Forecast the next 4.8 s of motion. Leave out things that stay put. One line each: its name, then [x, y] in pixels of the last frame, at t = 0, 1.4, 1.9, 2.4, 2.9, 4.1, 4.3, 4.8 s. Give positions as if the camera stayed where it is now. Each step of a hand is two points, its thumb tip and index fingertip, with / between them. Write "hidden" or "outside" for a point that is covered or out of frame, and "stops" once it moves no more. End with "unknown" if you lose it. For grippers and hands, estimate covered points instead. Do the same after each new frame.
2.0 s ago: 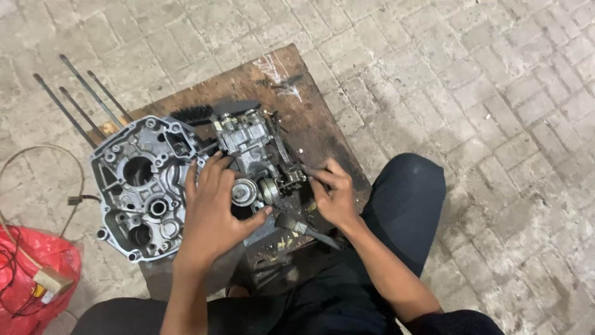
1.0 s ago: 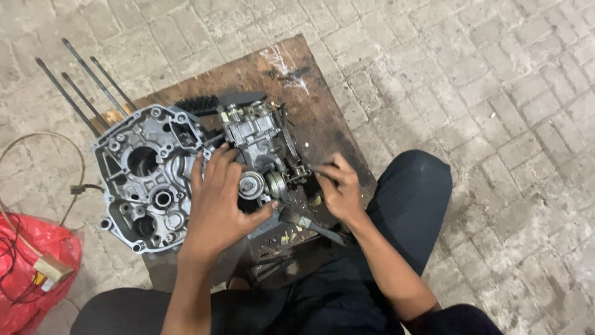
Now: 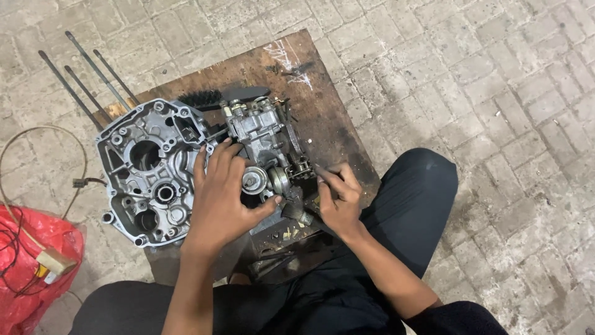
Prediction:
folded piece of dark sandpaper: [318, 170] [320, 173] [323, 178] [327, 165] [316, 172] [318, 160] stops
right hand: [325, 175]/[311, 166] [321, 174]/[311, 165] [321, 184]/[311, 184] [327, 172]/[321, 179] [323, 169]/[323, 174] [319, 162]/[322, 177] [322, 161]/[321, 175] [318, 156]/[322, 177]

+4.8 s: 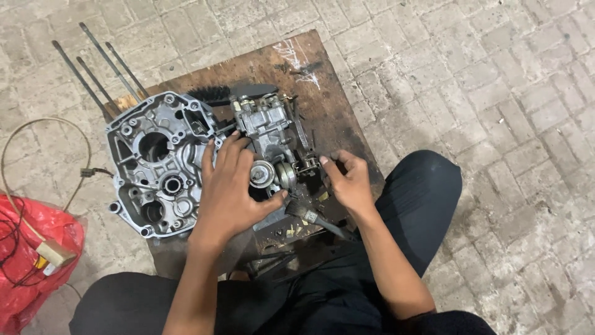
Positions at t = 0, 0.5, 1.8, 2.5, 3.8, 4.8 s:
metal carburetor: [271, 144] [271, 143] [271, 143] [269, 143] [276, 152] [296, 150]
folded piece of dark sandpaper: [324, 158] [323, 159] [325, 160] [324, 158] [319, 156] [351, 136]
left hand: [286, 197]/[256, 166] [284, 196]/[255, 164] [283, 197]/[255, 165] [283, 196]/[254, 165] [274, 149]/[272, 154] [267, 172]/[262, 169]
right hand: [325, 155]/[328, 176] [323, 157]/[330, 176] [325, 158]/[327, 173] [326, 158]/[326, 170] [319, 161]/[323, 150] [351, 137]/[359, 127]

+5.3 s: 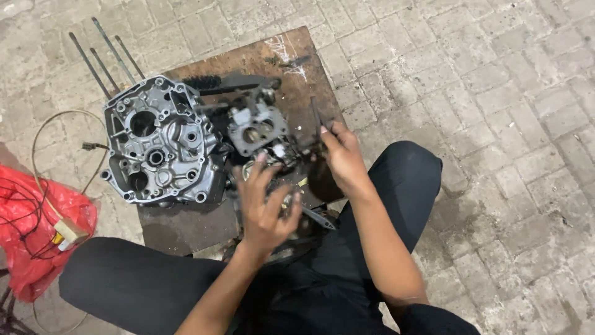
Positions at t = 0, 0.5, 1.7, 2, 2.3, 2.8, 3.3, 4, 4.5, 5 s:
metal carburetor: [258, 133] [263, 131] [268, 135] stops
folded piece of dark sandpaper: [319, 117] [332, 136] [309, 154] [315, 146] [293, 149] [294, 148] [295, 154] [294, 152] stops
left hand: [297, 191]/[291, 190] [285, 171]/[279, 133] [287, 177]/[278, 141] [289, 176]/[279, 140] [292, 176]/[280, 142] [293, 176]/[283, 146] stops
right hand: [326, 132]/[318, 135] [321, 144]/[323, 134] [315, 156]/[315, 164] [310, 147]/[313, 154] [293, 156]/[305, 154] [295, 154]/[302, 161] [292, 162]/[300, 163] [293, 157]/[302, 163] [291, 154]/[298, 161] [296, 151]/[307, 164]

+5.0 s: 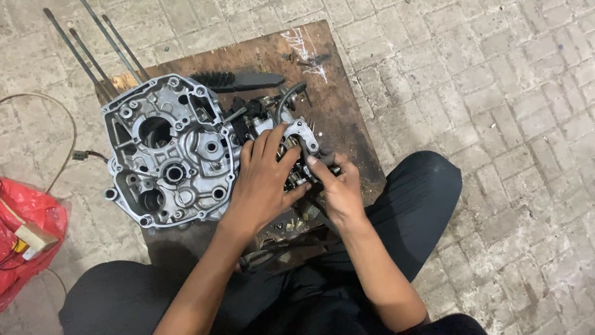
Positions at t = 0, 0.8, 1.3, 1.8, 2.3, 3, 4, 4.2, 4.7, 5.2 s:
folded piece of dark sandpaper: [308, 153] [310, 154] [312, 158] [308, 149] [313, 156] [330, 160] [322, 164] [322, 166] [322, 164] [326, 161]
right hand: [312, 156]/[320, 169] [311, 162]/[319, 163] [314, 162]/[321, 165] [309, 154]/[317, 163] [309, 158]/[314, 162] [330, 167]/[332, 169] [325, 166]/[319, 162] [326, 167]/[317, 164] [325, 167]/[315, 163] [328, 162]/[327, 165]

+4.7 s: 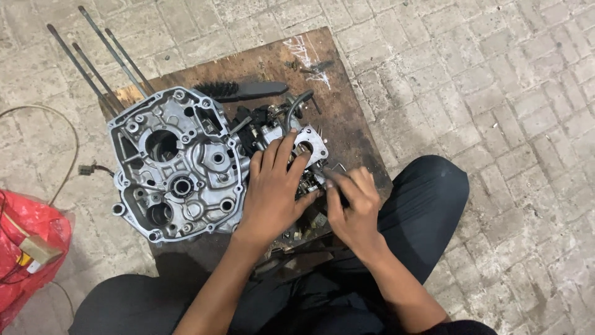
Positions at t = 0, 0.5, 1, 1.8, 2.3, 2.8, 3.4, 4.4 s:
folded piece of dark sandpaper: [326, 172] [330, 169] [330, 172] [322, 167] [324, 170] [329, 173] [333, 178] [337, 185]
right hand: [330, 175]/[319, 171] [332, 170]/[332, 173] [330, 170]/[324, 176] [325, 166]/[319, 169] [327, 168]/[320, 173] [333, 171]/[325, 175] [334, 176]/[327, 181] [338, 181]/[333, 189]

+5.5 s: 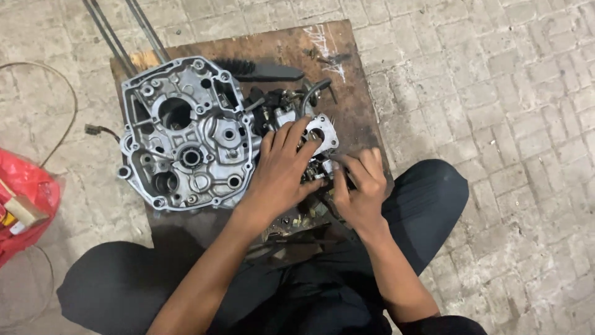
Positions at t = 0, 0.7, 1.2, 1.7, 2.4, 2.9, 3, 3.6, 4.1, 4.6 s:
folded piece of dark sandpaper: [336, 158] [329, 162] [328, 162] [337, 166] [341, 163] [329, 158] [330, 163] [327, 156] [339, 154] [347, 151]
right hand: [336, 155]/[331, 163] [332, 159]/[327, 166] [330, 162]/[323, 168] [333, 167]/[336, 171] [333, 169]/[342, 159] [327, 163]/[340, 158] [330, 170]/[336, 160] [325, 167]/[339, 163] [337, 165]/[345, 162] [343, 156]/[344, 162]

